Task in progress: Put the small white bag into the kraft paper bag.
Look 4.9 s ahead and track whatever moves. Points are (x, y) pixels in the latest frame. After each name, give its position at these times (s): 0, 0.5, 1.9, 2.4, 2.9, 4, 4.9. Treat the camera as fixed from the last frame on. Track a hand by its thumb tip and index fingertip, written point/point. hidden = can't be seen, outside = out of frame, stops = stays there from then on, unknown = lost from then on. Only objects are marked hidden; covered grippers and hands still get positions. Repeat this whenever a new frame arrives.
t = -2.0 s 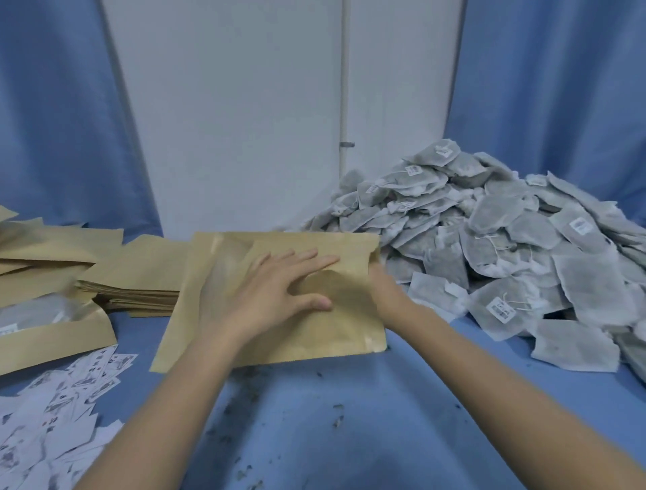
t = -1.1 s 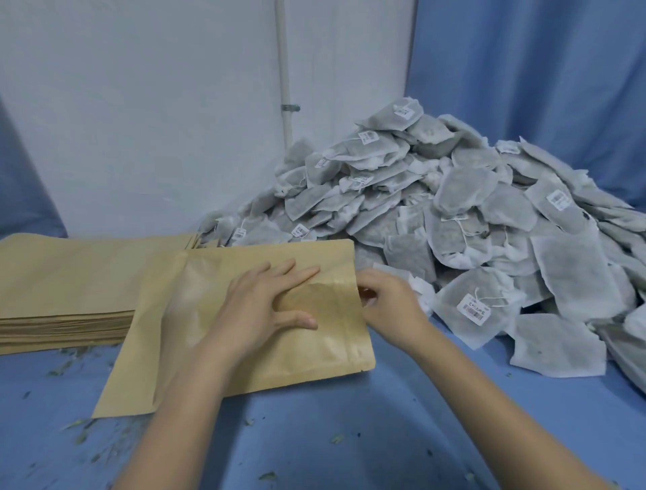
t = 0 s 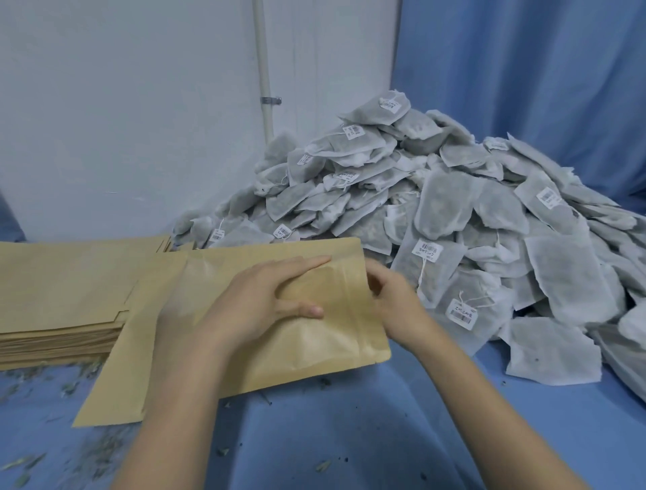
kraft paper pouch with window: (247, 323) (259, 330) (279, 319) (272, 322) (277, 319) (311, 327) (344, 336)
small white sachet with tag: (426, 263) (426, 263) (426, 263) (416, 275) (424, 284) hidden hidden
small white sachet: (446, 204) (446, 204) (446, 204) (446, 204) (446, 204) (446, 204) (493, 314)
left hand: (330, 316)/(338, 254) (336, 321)/(348, 263) (353, 317)/(364, 263) (346, 309)/(353, 254) (352, 306)/(358, 249) (369, 304)/(377, 259) (393, 314)/(403, 264)
right hand: (340, 303)/(329, 274) (338, 313)/(331, 295) (355, 321)/(342, 310) (421, 265)/(430, 233) (391, 275)/(409, 272) (406, 298)/(412, 306) (452, 303)/(447, 293)

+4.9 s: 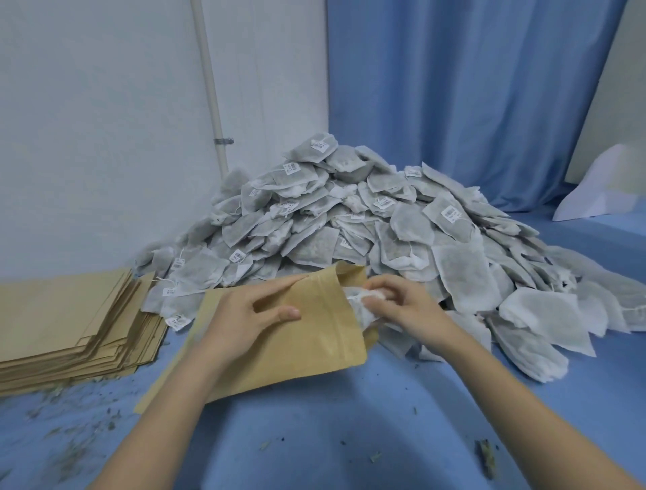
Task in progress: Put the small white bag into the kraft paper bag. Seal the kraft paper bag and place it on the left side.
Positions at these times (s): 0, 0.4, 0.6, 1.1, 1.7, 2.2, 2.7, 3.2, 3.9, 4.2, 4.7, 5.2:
kraft paper pouch with window: (268, 333) (280, 340) (198, 363) outside hidden hidden outside outside outside outside outside outside
left hand: (307, 313)/(311, 274) (330, 320)/(347, 263) (271, 327)/(284, 253) outside outside outside outside outside unknown

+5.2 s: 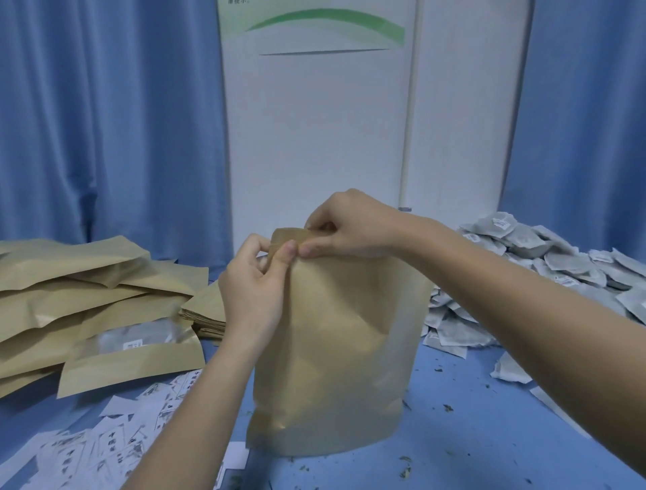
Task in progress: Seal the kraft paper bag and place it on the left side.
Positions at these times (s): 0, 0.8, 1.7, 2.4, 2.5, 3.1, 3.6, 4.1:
kraft paper pouch with window: (338, 341) (334, 360) (326, 353) (334, 346) (334, 352) (342, 349) (335, 353) (340, 360)
left hand: (291, 238)/(278, 264) (251, 254)/(252, 270) (241, 251)/(242, 270) (256, 247)/(246, 273) (261, 249)/(252, 272) (272, 250)/(264, 276) (273, 252)/(265, 278) (269, 253)/(262, 286)
right hand: (296, 249)/(325, 250) (333, 256)/(372, 248) (368, 248)/(377, 257) (360, 256)/(366, 256) (358, 258)/(375, 257) (329, 267)/(345, 266) (306, 263)/(319, 263) (273, 265)/(281, 261)

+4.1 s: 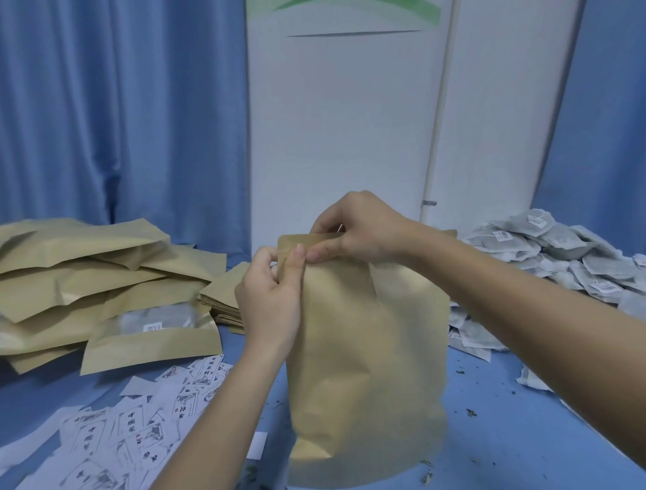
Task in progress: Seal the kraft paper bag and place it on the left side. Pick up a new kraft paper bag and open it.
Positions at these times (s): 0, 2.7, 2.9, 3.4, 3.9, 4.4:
plain kraft paper pouch: (224, 288) (224, 288) (224, 288) (271, 273) (255, 280) (268, 317)
right hand: (299, 255)/(308, 251) (214, 293)/(205, 300) (281, 301)/(283, 288) (299, 342)/(301, 330) (286, 338)/(286, 322) (337, 251)/(331, 256)

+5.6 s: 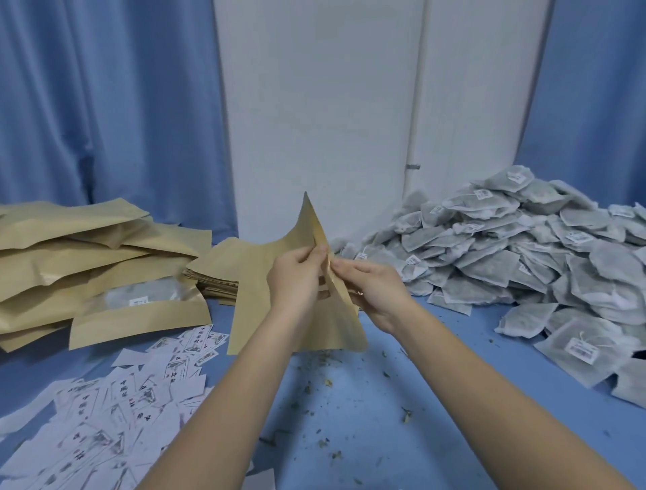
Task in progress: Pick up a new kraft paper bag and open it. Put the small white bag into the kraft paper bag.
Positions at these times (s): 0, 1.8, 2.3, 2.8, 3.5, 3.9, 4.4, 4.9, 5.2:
plain kraft paper pouch: (293, 288) (361, 288) (431, 294) (446, 297) (444, 301) (467, 306) (461, 306) (475, 298) (480, 294)
small white sachet: (525, 319) (525, 319) (525, 319) (525, 319) (500, 318) hidden hidden hidden hidden
small white sachet with tag: (604, 291) (604, 291) (604, 291) (604, 291) (604, 291) (604, 291) (556, 310) hidden hidden
left hand: (323, 246)/(334, 260) (411, 280)/(418, 285) (508, 302)/(487, 262) (457, 324)/(469, 266) (459, 327)/(465, 277) (477, 335)/(488, 283) (482, 330)/(487, 281) (490, 320)/(490, 270) (494, 317)/(488, 269)
right hand: (331, 261)/(323, 268) (412, 296)/(418, 306) unknown

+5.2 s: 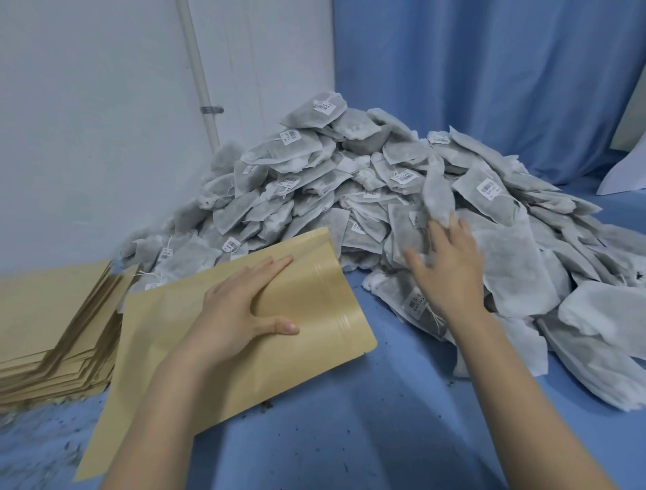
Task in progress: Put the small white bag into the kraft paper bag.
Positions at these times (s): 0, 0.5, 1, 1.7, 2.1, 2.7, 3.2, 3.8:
plain kraft paper pouch: (227, 338) (225, 331) (246, 333) (235, 339) (237, 337) (263, 331) (261, 336) (250, 337)
small white sachet with tag: (438, 197) (364, 246) hidden hidden hidden hidden hidden hidden
small white sachet: hidden hidden (419, 290) (419, 290) (399, 260) hidden hidden hidden
left hand: (303, 329)/(294, 251) (300, 323)/(286, 241) (316, 337)/(315, 252) (303, 335)/(309, 263) (302, 328)/(304, 258) (318, 330)/(325, 257) (332, 331)/(335, 265) (319, 324)/(320, 261)
right hand: (406, 243)/(425, 216) (377, 245)/(398, 237) (338, 301)/(341, 324) (361, 343)/(357, 314) (420, 275)/(413, 246) (365, 296)/(363, 306) (398, 262)/(391, 249) (456, 231)/(457, 210)

